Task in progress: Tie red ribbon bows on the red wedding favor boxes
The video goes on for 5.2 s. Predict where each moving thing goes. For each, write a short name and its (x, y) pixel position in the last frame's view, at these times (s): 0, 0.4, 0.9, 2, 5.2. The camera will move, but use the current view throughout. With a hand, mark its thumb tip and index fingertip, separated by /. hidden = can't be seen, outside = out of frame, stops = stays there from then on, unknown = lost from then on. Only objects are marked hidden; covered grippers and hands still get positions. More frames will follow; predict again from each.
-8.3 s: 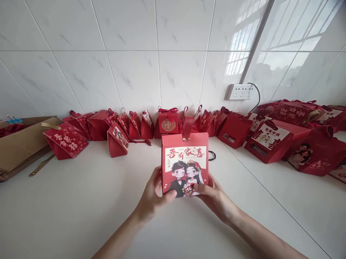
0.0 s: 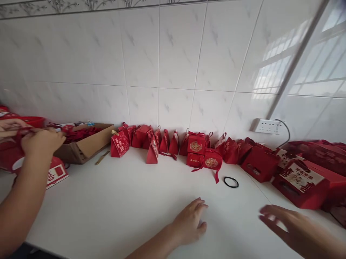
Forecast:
red triangular favor box with couple in traditional Chinese dress: (152, 151) (152, 151) (154, 150) (204, 188) (203, 190)
left hand: (205, 227)/(209, 207) (158, 180)/(157, 166) (156, 167)/(155, 156) (188, 207)/(184, 174) (191, 203)/(192, 176)
right hand: (258, 214)/(261, 217) (200, 194)/(199, 201) (200, 195)/(199, 203) (209, 186)/(205, 182) unknown

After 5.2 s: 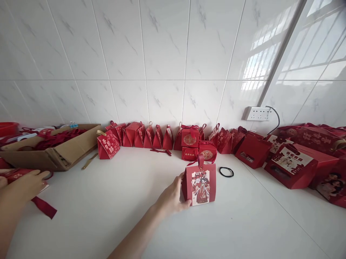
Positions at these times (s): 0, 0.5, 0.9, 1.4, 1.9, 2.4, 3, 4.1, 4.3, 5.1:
red triangular favor box with couple in traditional Chinese dress: (200, 185) (200, 185) (200, 185) (200, 188) (204, 194) (206, 205) stops
left hand: (188, 199)/(188, 171) (189, 202)/(186, 172) (189, 201)/(187, 173) (188, 200)/(188, 177) (200, 176)/(200, 172) (201, 183)/(201, 193) (200, 185)/(201, 193) (200, 188)/(199, 182) (200, 188)/(203, 189) (203, 190)/(204, 190)

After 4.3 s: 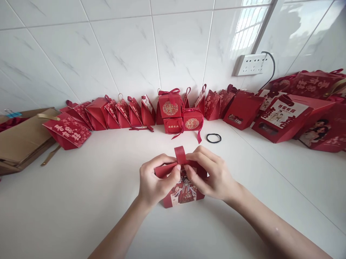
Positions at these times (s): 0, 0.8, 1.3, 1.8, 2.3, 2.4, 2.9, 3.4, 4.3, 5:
red triangular favor box with couple in traditional Chinese dress: (182, 186) (182, 187) (182, 186) (174, 172) (187, 144) (190, 143) (198, 148) (185, 146) (181, 136) (165, 131)
left hand: (177, 165)/(181, 166) (180, 167)/(182, 167) (179, 165)/(179, 167) (152, 145)/(153, 142) (184, 166)/(177, 145) (185, 169)/(179, 149) (182, 173)/(187, 161) (184, 175)/(174, 155) (165, 152)/(170, 139) (151, 143)/(165, 141)
right hand: (189, 166)/(183, 162) (192, 165)/(186, 168) (190, 166)/(184, 161) (182, 157)/(180, 156) (192, 142)/(184, 145) (191, 143)/(183, 147) (195, 147)/(187, 157) (200, 139)/(183, 147) (205, 158)/(198, 132) (184, 176)/(181, 147)

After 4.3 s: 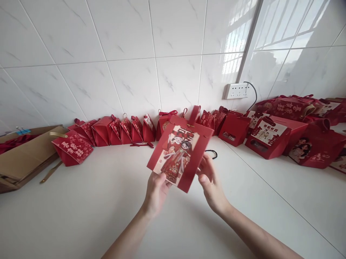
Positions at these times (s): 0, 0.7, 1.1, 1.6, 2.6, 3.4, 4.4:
red triangular favor box with couple in traditional Chinese dress: (180, 153) (166, 149) (175, 152) (177, 150) (177, 151) (178, 152) (178, 155)
left hand: (165, 168)/(170, 156) (153, 160)/(165, 158) (178, 178)/(181, 167) (166, 179)/(173, 162) (163, 181)/(173, 165) (164, 180)/(170, 164) (181, 181)/(169, 165)
right hand: (200, 174)/(194, 150) (182, 191)/(180, 164) (189, 169)/(189, 157) (194, 165)/(190, 158) (192, 170)/(191, 161) (198, 162)/(190, 158) (191, 171)/(180, 171)

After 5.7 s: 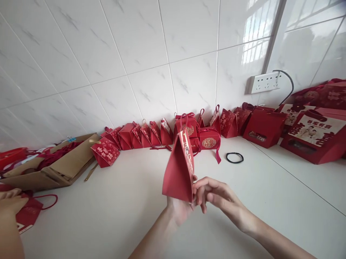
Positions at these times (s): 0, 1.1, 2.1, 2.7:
red triangular favor box with couple in traditional Chinese dress: (180, 167) (211, 175) (193, 158) (197, 166)
left hand: (181, 171)/(196, 182) (215, 194)/(200, 174) (196, 176)/(192, 165) (198, 178)/(191, 176)
right hand: (208, 192)/(194, 191) (233, 158)/(235, 152) (220, 164)/(225, 147) (213, 171)/(202, 170)

